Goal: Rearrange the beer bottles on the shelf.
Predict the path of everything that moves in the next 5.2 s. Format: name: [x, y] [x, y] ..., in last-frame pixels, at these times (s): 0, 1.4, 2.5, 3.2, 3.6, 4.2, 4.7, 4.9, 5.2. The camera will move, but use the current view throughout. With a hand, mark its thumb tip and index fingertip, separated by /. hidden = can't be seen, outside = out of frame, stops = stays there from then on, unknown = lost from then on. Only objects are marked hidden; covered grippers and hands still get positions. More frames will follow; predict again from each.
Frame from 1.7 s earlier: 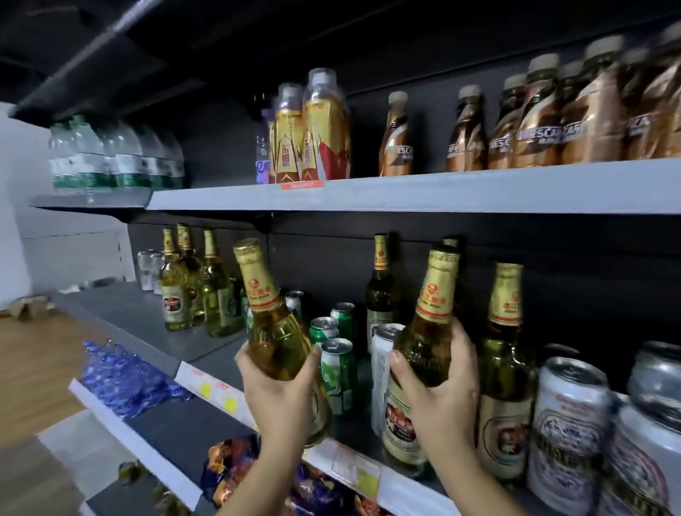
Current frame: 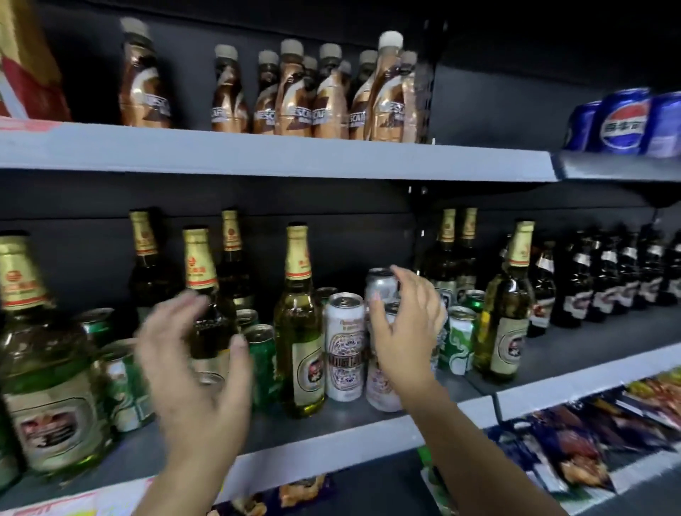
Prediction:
tall silver beer can: [345, 346] [101, 471] outside outside stops
tall silver beer can: [381, 367] outside outside outside stops
green beer can: [459, 340] [459, 340] [459, 340] [459, 340] [459, 340] [459, 340] [459, 340] [454, 350] [450, 352]
left hand: [233, 332]/[201, 293] [151, 390]/[115, 335] outside outside outside [410, 388]/[405, 351] [461, 316]/[434, 270] [450, 298]/[429, 275] [452, 306]/[427, 289]
right hand: [377, 288]/[388, 266] outside/[137, 390] outside outside outside [517, 384]/[524, 369] [470, 340]/[475, 319] [443, 334]/[449, 292] [442, 332]/[444, 308]

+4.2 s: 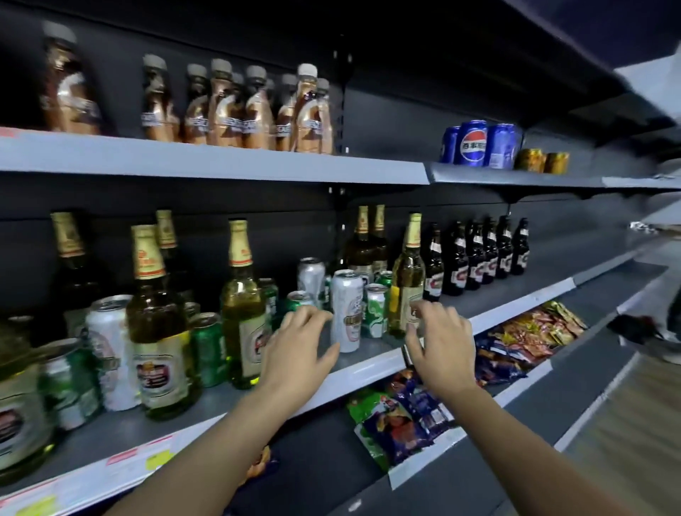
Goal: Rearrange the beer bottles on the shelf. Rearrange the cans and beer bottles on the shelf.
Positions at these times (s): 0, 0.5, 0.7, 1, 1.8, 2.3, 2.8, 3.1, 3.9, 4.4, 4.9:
tall silver beer can: [347, 310] [347, 310] [347, 315] [347, 316] [280, 384] outside hidden hidden hidden hidden hidden
green beer can: [373, 310] [373, 310] [372, 318] [370, 322] [305, 352] outside hidden hidden hidden hidden hidden
left hand: [338, 336]/[333, 312] [374, 287]/[352, 254] [366, 275]/[349, 260] [368, 281]/[348, 270] [298, 316]/[265, 297] outside unknown
right hand: [410, 325]/[414, 315] [382, 306]/[385, 290] [363, 305]/[366, 273] [362, 305]/[363, 287] [302, 346]/[287, 303] outside unknown

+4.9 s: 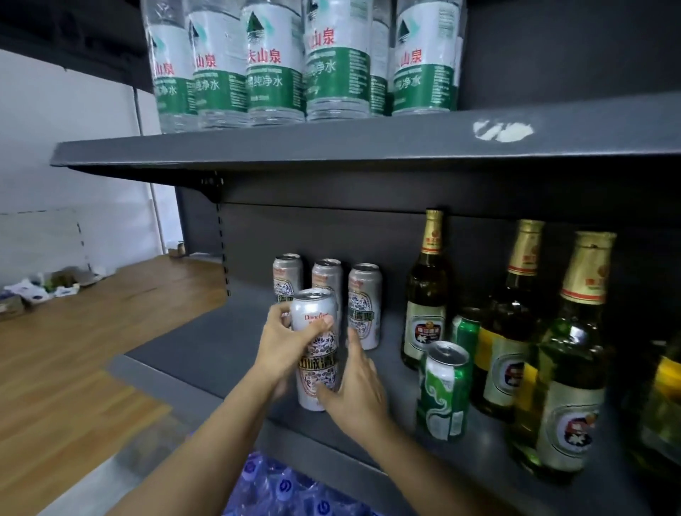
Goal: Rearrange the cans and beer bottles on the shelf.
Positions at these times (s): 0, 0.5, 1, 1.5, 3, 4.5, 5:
tall silver beer can: [316, 351] [248, 314] [254, 300] [259, 301] hidden hidden hidden
left hand: [329, 319]/[303, 306] [264, 312]/[262, 288] [269, 301]/[269, 273] [274, 300]/[274, 276] outside unknown
right hand: [309, 377]/[349, 316] [248, 346]/[273, 318] [260, 329]/[284, 305] [261, 328]/[288, 304] outside unknown

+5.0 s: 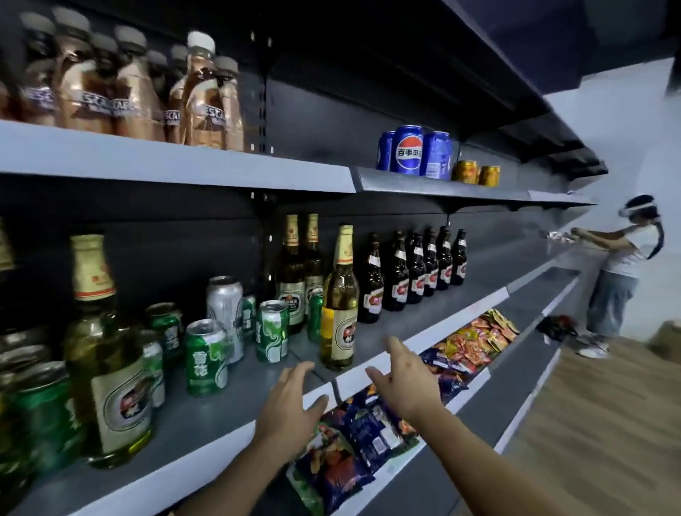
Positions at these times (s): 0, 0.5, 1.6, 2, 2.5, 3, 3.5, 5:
golden beer bottle: [340, 306] [339, 304] [357, 289] [361, 285] stops
green beer can: [317, 317] [317, 317] [325, 323] [312, 333] [313, 331] [297, 346] outside hidden
green beer can: [272, 331] [272, 331] [272, 331] [272, 331] [277, 328] [268, 361] outside hidden
left hand: [327, 392]/[316, 360] [314, 305]/[304, 291] [342, 316]/[315, 289] [302, 342]/[297, 314] [288, 312]/[262, 293] [272, 333]/[236, 322] outside unknown
right hand: [366, 360]/[382, 338] [322, 336]/[346, 298] [347, 313]/[370, 288] [308, 341]/[316, 307] [301, 336]/[322, 288] [289, 353]/[295, 313] outside/[69, 466] unknown

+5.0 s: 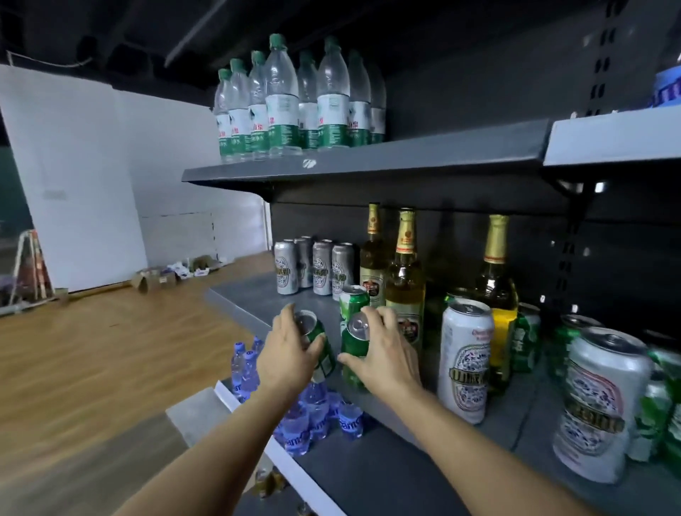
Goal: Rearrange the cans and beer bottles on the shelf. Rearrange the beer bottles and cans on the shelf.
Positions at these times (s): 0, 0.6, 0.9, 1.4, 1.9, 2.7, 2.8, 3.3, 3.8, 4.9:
green beer can: [356, 349] [312, 316] [315, 313] [314, 312] [314, 312] [314, 312] [314, 312] hidden hidden hidden
green beer can: [314, 346] [293, 305] [293, 302] [288, 303] [288, 303] [288, 303] [288, 303] hidden hidden hidden
golden beer bottle: [404, 293] [404, 293] [404, 293] [404, 293] [403, 291] [394, 321] [420, 347] hidden hidden hidden
left hand: [321, 329]/[293, 302] [305, 293]/[298, 277] [305, 291]/[296, 273] [334, 287]/[336, 271] [400, 341]/[386, 300] [397, 371]/[394, 337] [416, 403]/[411, 367] unknown
right hand: [335, 349]/[359, 303] [294, 307]/[317, 281] [299, 304]/[322, 274] [342, 297]/[356, 277] [378, 294]/[436, 273] [354, 330]/[412, 308] [367, 351]/[433, 333] unknown

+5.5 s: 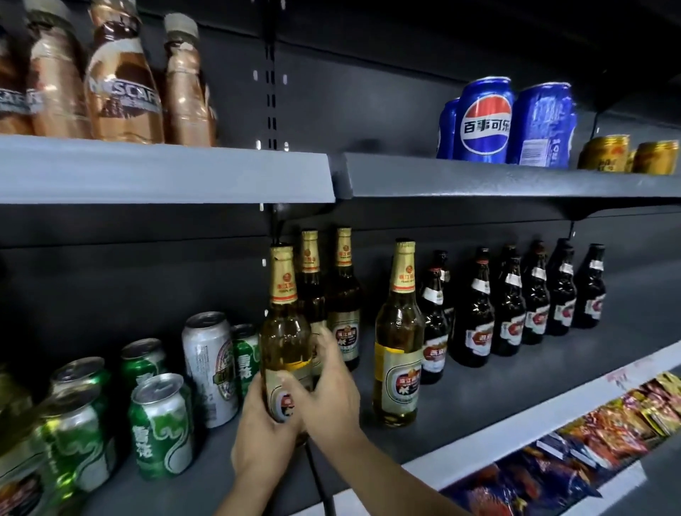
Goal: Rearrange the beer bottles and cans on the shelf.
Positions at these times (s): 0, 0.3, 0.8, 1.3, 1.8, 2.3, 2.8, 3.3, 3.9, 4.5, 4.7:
golden beer bottle: [399, 343] [398, 338] [373, 328] stops
golden beer bottle: [287, 346] [283, 350] [279, 350] [295, 353] [330, 345] [326, 349] [327, 352] [325, 343] [317, 330] stops
left hand: [308, 404]/[267, 369] [310, 403]/[272, 374] [309, 401]/[268, 372] [323, 398]/[282, 374] [346, 405]/[324, 364] [320, 309]/[309, 294] [318, 312]/[286, 282] [348, 394]/[317, 346] [298, 363]/[278, 325] [172, 415]/[160, 357] [178, 397]/[168, 333]
right hand: [285, 369]/[317, 324] [386, 364]/[422, 337] [356, 374]/[387, 341] [353, 382]/[366, 352] [333, 396]/[350, 348] [322, 413]/[357, 342] [313, 407]/[355, 339] [321, 413]/[344, 345] [296, 373]/[282, 354] [184, 363]/[231, 300] [228, 368]/[235, 313]

